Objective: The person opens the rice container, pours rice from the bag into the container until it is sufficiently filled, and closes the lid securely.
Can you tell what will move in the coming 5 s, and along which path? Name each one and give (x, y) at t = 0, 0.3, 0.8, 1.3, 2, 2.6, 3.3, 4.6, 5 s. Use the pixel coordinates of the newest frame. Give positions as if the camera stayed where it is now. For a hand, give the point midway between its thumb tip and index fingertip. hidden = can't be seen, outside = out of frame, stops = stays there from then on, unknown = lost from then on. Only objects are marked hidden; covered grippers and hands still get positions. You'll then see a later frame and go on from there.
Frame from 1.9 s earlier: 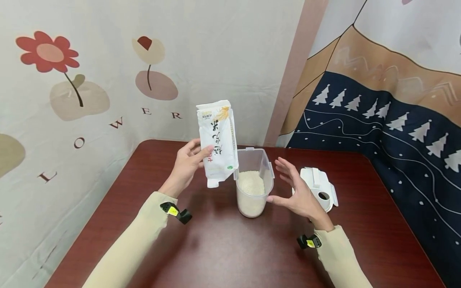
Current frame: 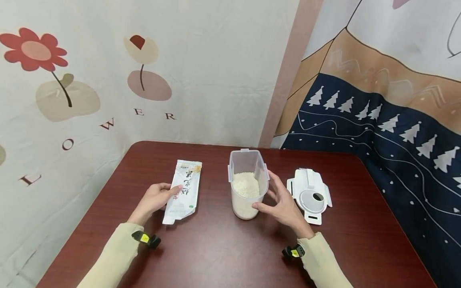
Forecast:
left hand: (170, 189) (167, 186) (169, 179) (193, 176) (220, 185) (228, 185) stops
right hand: (253, 186) (253, 186) (253, 186) (253, 186) (253, 186) (253, 187) (263, 186) (303, 172) (304, 175)

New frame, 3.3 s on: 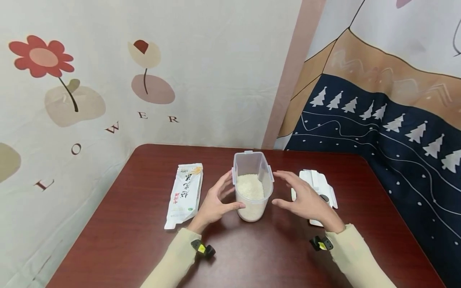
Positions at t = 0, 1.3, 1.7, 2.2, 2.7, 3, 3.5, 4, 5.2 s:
white lid with spout: (316, 190) (316, 190) (313, 196) (313, 196) (312, 195) (312, 189) (313, 177) (310, 171) (279, 168)
right hand: (268, 188) (307, 173) (308, 176) (307, 177) (308, 176) (311, 170) (314, 158) (310, 150) (275, 146)

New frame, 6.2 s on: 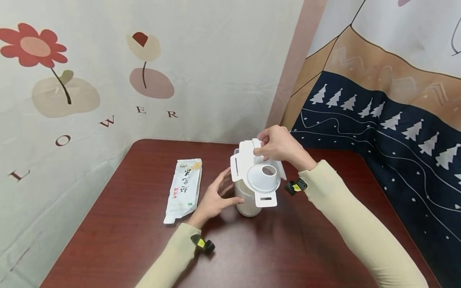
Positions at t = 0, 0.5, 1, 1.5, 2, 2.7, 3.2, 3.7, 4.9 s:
right hand: (251, 147) (246, 151) (244, 150) (243, 150) (244, 152) (250, 168) (252, 185) stops

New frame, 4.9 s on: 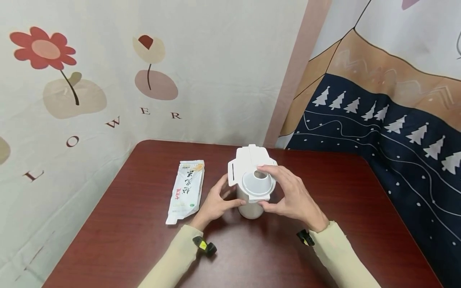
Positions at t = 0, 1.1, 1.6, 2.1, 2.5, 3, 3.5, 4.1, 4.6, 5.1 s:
right hand: (253, 186) (262, 178) (270, 163) (269, 159) (267, 159) (266, 164) (264, 165) (262, 168) stops

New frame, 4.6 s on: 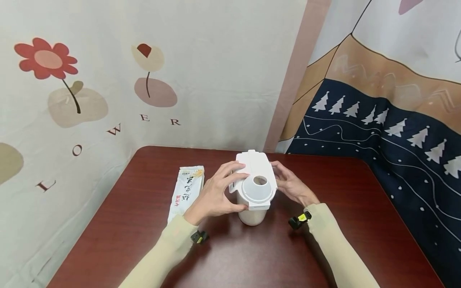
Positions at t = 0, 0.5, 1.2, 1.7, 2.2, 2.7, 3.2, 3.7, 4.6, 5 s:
left hand: (243, 193) (243, 194) (243, 194) (242, 194) (229, 175) (223, 167) (226, 169) (227, 170) stops
right hand: (260, 174) (261, 174) (267, 172) (269, 170) (264, 180) (254, 188) stops

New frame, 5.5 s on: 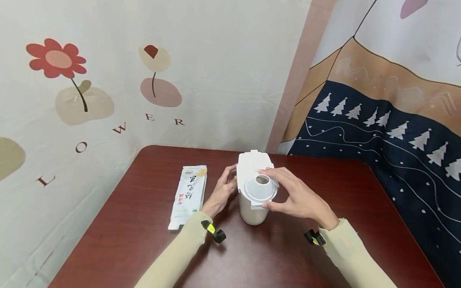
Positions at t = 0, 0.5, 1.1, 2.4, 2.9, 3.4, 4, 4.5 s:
clear plastic rice container: (254, 211) (254, 211) (253, 210) (259, 206) (259, 206) (259, 205) (259, 204) (261, 202)
left hand: (234, 171) (232, 170) (231, 165) (232, 175) (232, 176) (233, 177) (234, 180) (235, 185)
right hand: (255, 191) (255, 191) (253, 186) (267, 184) (269, 182) (271, 179) (275, 176) (279, 172)

